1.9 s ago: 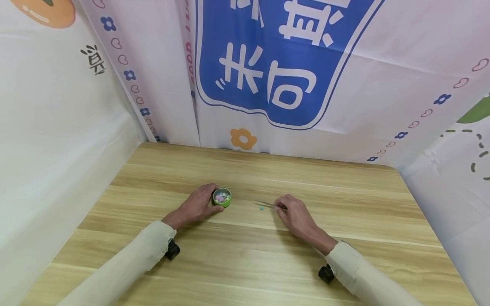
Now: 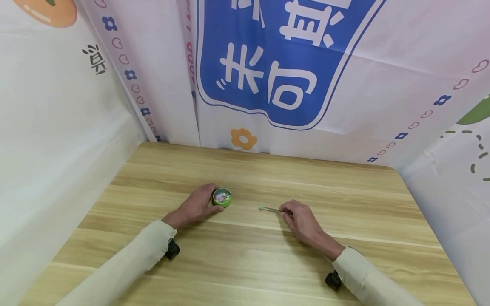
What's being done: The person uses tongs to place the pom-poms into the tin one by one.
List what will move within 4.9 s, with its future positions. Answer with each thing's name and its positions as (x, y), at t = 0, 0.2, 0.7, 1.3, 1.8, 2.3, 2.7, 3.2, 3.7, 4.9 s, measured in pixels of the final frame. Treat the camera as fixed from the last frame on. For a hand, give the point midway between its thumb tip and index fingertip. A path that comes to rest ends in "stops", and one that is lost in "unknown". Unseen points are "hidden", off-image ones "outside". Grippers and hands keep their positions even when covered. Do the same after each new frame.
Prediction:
metal tweezers: (276, 210) (273, 208) (264, 205) (250, 201) (245, 200) (243, 201) (241, 201) (241, 202) (248, 200) (260, 194)
small teal pom-pom: (261, 208) (259, 206) (249, 203) (236, 198) (231, 197) (228, 199) (227, 199) hidden hidden hidden
right hand: (274, 212) (271, 211) (262, 207) (249, 203) (244, 202) (240, 202) (239, 202) (239, 203) (246, 202) (258, 197)

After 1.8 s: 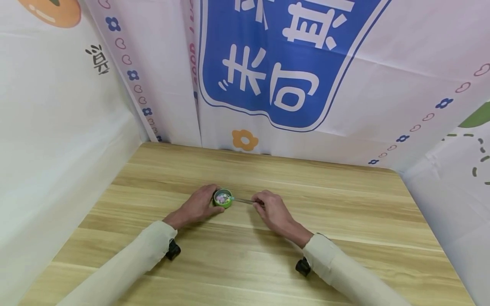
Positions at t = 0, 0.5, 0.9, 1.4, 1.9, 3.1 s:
metal tweezers: (247, 201) (244, 202) (242, 202) (242, 203) (249, 201) (261, 195)
right hand: (245, 203) (242, 203) (240, 203) (240, 204) (247, 203) (259, 198)

